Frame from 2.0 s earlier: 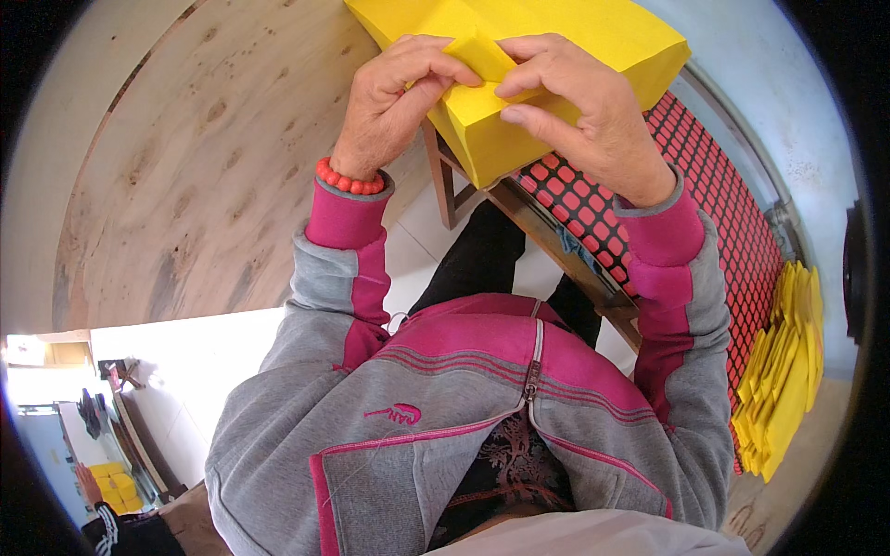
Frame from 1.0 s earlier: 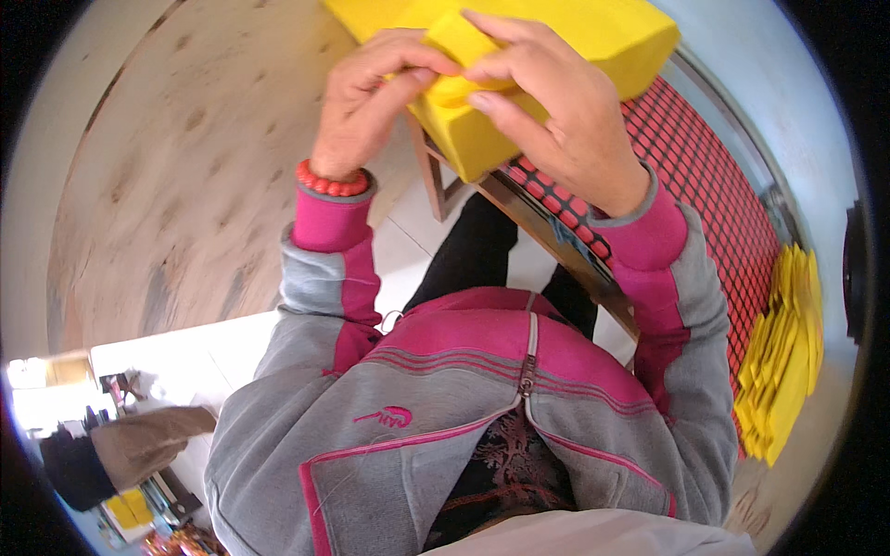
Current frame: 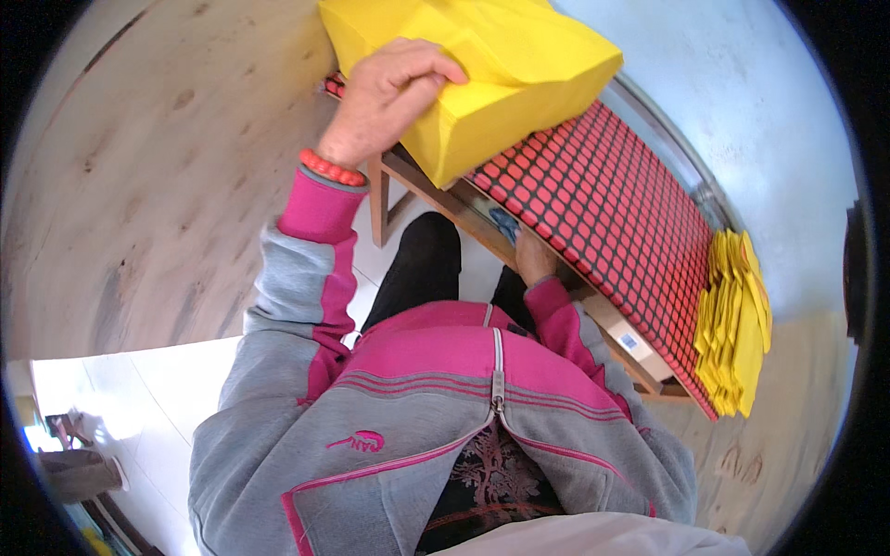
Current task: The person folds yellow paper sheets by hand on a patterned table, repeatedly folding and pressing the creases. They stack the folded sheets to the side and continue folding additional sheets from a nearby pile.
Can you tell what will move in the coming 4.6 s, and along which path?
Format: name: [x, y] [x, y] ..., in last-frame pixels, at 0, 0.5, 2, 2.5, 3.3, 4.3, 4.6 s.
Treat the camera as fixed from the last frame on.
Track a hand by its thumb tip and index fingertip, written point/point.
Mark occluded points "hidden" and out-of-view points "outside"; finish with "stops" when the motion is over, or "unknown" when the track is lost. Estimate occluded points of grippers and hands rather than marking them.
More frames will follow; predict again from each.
yellow paper sheets: [480, 42] [490, 45] [466, 55] [468, 59] [502, 35] [518, 34] [528, 13]
left hand: [437, 80]/[451, 79] [434, 80]/[451, 80] [421, 98]/[445, 86] [431, 84]/[434, 69] [377, 96]/[381, 84] [427, 53]/[436, 46] [435, 11]/[443, 9]
right hand: [517, 224]/[525, 207] [498, 291]/[500, 279] [487, 98]/[487, 89] [488, 98]/[496, 84] [454, 103]/[463, 83] [620, 141]/[603, 124] [583, 116]/[555, 121]

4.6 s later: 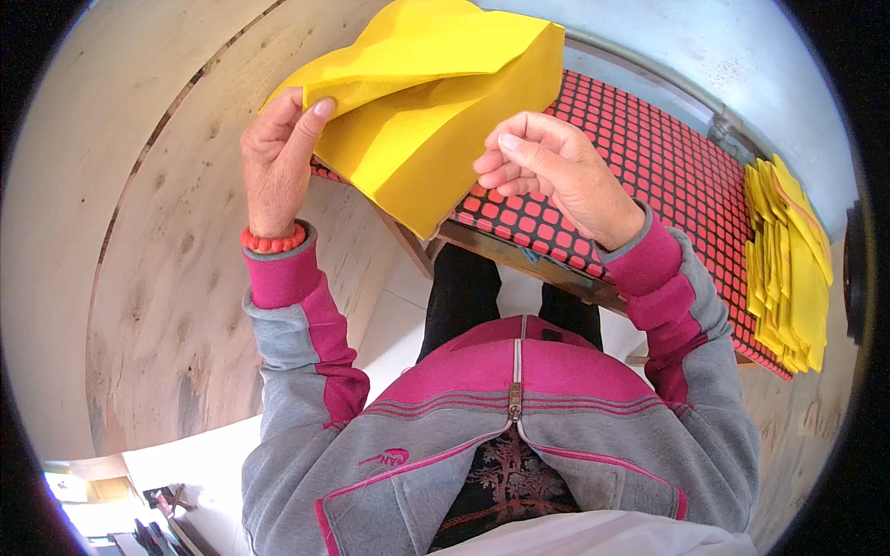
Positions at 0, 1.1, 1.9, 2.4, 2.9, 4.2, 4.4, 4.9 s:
yellow paper sheets: [410, 53] [624, 172] [641, 209] [634, 212] [634, 210] [644, 212] stops
left hand: [324, 106]/[334, 96] [689, 266]/[682, 260] [653, 196]/[657, 155] [657, 204]/[659, 157] [662, 205]/[671, 171] [665, 239]/[683, 202] [663, 239]/[680, 201] [644, 198]/[653, 161]
right hand: [507, 134]/[487, 149] [679, 168]/[672, 167] [693, 168]/[689, 172] [681, 148]/[681, 135] [685, 152]/[685, 162] [695, 234]/[699, 241] [704, 182]/[700, 191] [687, 164]/[693, 159]

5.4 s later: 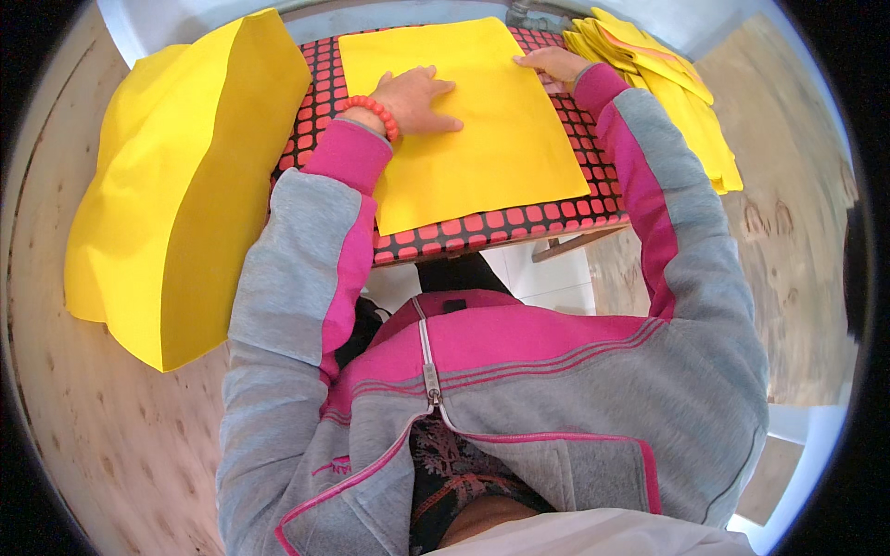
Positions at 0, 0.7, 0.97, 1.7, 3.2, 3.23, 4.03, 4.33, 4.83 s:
left hand: [456, 127]/[448, 86] [461, 130]/[452, 89] [461, 132]/[471, 93] [472, 144]/[462, 98] [461, 134]/[454, 93] [462, 134]/[454, 93] [462, 139]/[450, 96] [456, 134]/[443, 95] [445, 127]/[432, 94]
right hand: [512, 53]/[521, 66] [547, 80]/[543, 93] [528, 102]/[531, 92] [496, 44]/[493, 49] [531, 82]/[539, 79] [531, 81]/[539, 78] [498, 53]/[508, 44] stops

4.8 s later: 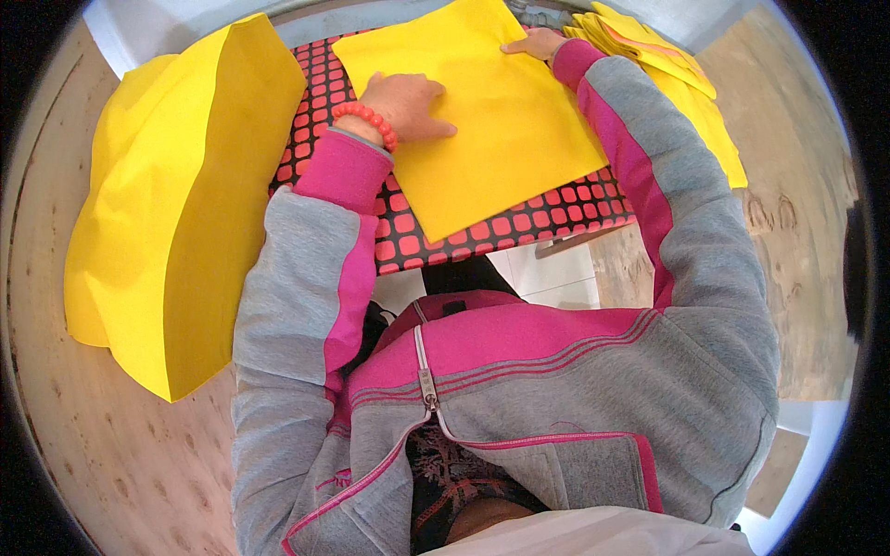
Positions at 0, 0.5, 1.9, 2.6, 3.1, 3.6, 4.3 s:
yellow paper sheets: [473, 114] [444, 95] [475, 166] [469, 146] [465, 141] [473, 148] [447, 146]
left hand: [446, 130]/[431, 94] [485, 163]/[456, 103] [382, 244]/[391, 226] [331, 180]/[329, 179] [332, 170]/[324, 167] [328, 177]/[313, 161] [324, 177]/[304, 155]
right hand: [498, 47]/[505, 41] [519, 71]/[518, 66] [584, 205]/[579, 190] [586, 145]/[585, 138] [576, 135]/[587, 139] [579, 142]/[588, 125] [582, 141]/[585, 124]

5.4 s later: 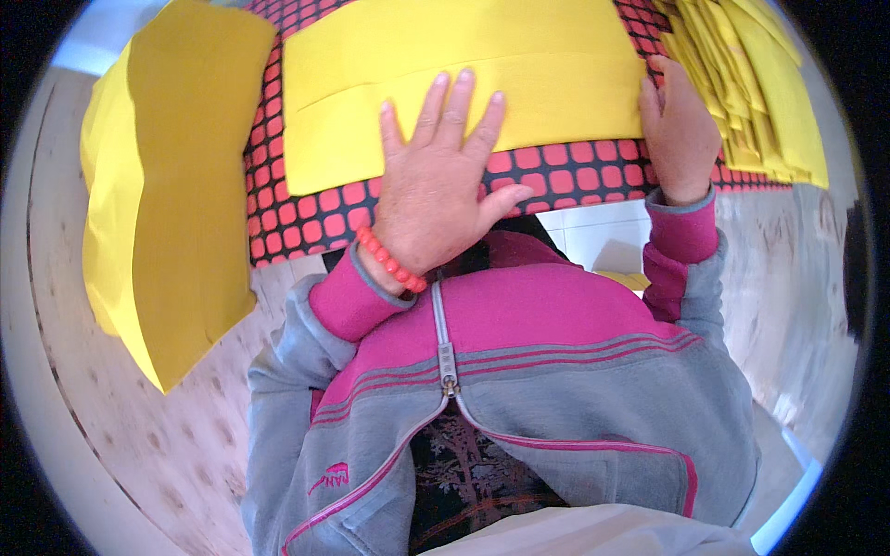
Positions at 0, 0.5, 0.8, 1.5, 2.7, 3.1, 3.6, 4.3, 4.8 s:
yellow paper sheets: [459, 76] [478, 76] [477, 75] [449, 78] [483, 72] [483, 60] [484, 51] [491, 123] [448, 170]
left hand: [518, 189]/[497, 96] [500, 179]/[494, 105] [512, 189]/[503, 105] [467, 187]/[450, 106] [452, 198]/[441, 117] [370, 192]/[355, 131] [356, 144]/[371, 109] [444, 183]/[484, 177] [385, 265]/[404, 216]
right hand: [646, 82]/[655, 61] [459, 170]/[480, 96] [551, 174]/[600, 103] [528, 170]/[541, 95] [536, 169]/[560, 107] [615, 155]/[648, 108] [582, 110]/[574, 72] [515, 250]/[523, 240] [610, 189]/[619, 122]

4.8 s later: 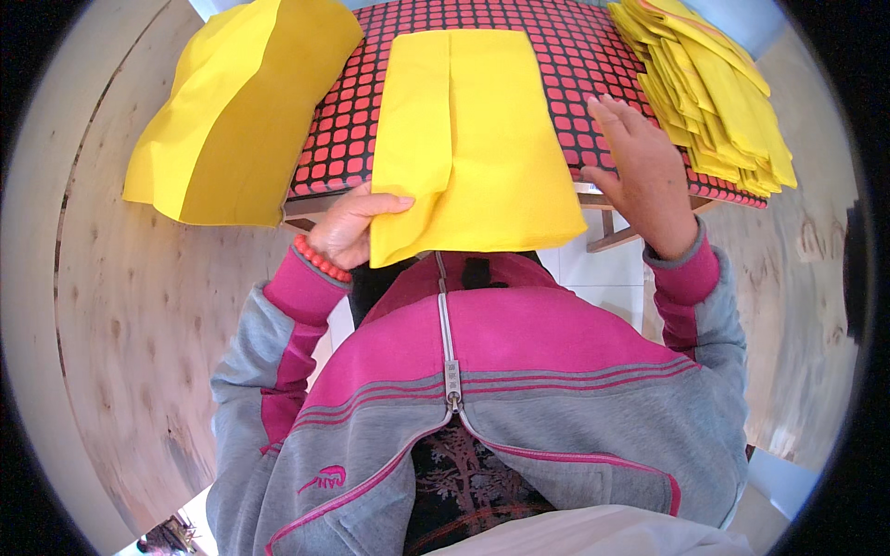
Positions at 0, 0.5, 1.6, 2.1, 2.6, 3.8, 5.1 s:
yellow paper sheets: [470, 139] [491, 126] [479, 101] [485, 85] [472, 86] [479, 86] [479, 91]
left hand: [409, 198]/[430, 175] [396, 111]/[409, 102] [370, 152]/[382, 133] [361, 116]/[359, 115] [360, 113]/[356, 114] [352, 108]/[345, 113] [518, 119]/[504, 72]
right hand: [587, 161]/[585, 102] [513, 168]/[504, 150] [556, 139]/[549, 127] [601, 96]/[595, 86] [597, 82]/[596, 76] [591, 75]/[600, 57] [593, 77]/[603, 55]

